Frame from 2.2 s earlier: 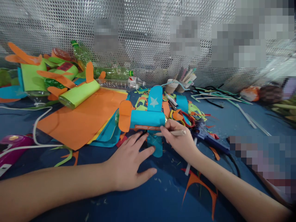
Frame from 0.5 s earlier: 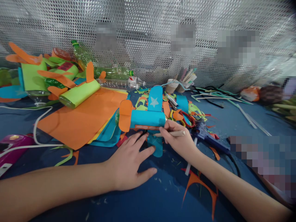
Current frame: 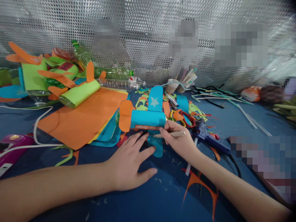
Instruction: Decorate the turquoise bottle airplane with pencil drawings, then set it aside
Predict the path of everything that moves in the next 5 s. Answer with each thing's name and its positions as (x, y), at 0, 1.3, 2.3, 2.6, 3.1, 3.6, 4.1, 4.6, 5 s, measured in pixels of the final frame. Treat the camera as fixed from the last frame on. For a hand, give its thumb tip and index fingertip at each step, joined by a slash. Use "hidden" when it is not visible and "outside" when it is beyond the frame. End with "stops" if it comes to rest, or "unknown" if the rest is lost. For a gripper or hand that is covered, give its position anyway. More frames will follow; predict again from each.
silver-gray drawing pen: (172, 134) (172, 135) (180, 133) (177, 135) (174, 135) (178, 134) (202, 126) (190, 148) (195, 129)
left hand: (155, 171)/(155, 148) (154, 171)/(155, 148) (155, 175)/(159, 152) (157, 177)/(161, 152) (157, 177)/(161, 153) (157, 176)/(160, 153) stops
right hand: (160, 129)/(168, 135) (160, 129)/(168, 135) (171, 123)/(173, 132) (166, 128)/(173, 134) (163, 130)/(169, 135) (170, 123)/(173, 133) (190, 116)/(188, 124) (183, 147)/(182, 144) (183, 123)/(187, 124)

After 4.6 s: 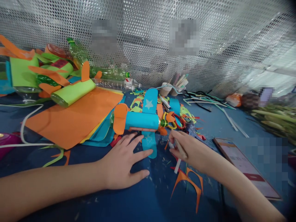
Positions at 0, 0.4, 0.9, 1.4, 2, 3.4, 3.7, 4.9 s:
silver-gray drawing pen: (179, 147) (184, 130) (175, 141) (166, 137) stops
right hand: (173, 146)/(173, 144) (174, 124)/(178, 125) (165, 132)/(164, 138) (155, 132)/(161, 138) (154, 132)/(159, 138) (157, 133)/(162, 139) stops

